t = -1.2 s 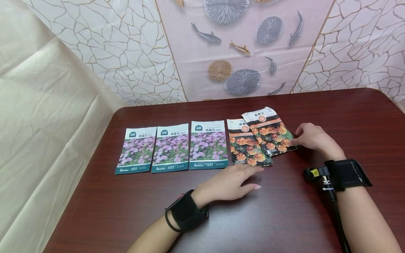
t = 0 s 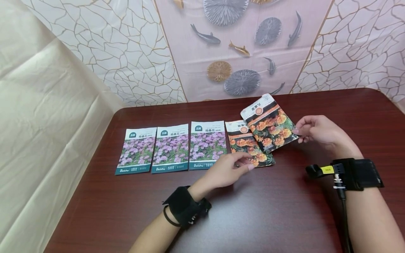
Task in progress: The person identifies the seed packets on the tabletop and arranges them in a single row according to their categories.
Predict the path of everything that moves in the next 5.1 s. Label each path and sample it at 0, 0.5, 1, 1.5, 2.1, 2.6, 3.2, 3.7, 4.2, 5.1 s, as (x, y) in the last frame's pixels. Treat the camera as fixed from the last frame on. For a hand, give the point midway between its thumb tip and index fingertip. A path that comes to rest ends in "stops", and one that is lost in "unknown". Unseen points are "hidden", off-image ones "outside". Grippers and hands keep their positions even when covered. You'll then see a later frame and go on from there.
orange marigold seed packet: (268, 124) (255, 117) (246, 117) (245, 125) (252, 133) (252, 134) (252, 131) (265, 120) (280, 122) (292, 138)
left hand: (256, 161) (245, 146) (236, 138) (234, 141) (238, 145) (239, 147) (238, 144) (240, 143) (247, 153) (253, 164)
right hand: (299, 131) (285, 128) (281, 137) (278, 146) (273, 136) (275, 137) (275, 134) (287, 124) (301, 124) (311, 137)

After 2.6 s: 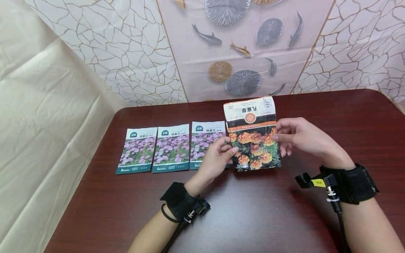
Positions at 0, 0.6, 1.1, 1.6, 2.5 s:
orange marigold seed packet: (252, 134) (253, 131) (266, 120) (281, 122) (293, 139)
left hand: (240, 147) (239, 144) (240, 143) (248, 153) (254, 164)
right hand: (276, 137) (276, 134) (288, 124) (302, 124) (312, 137)

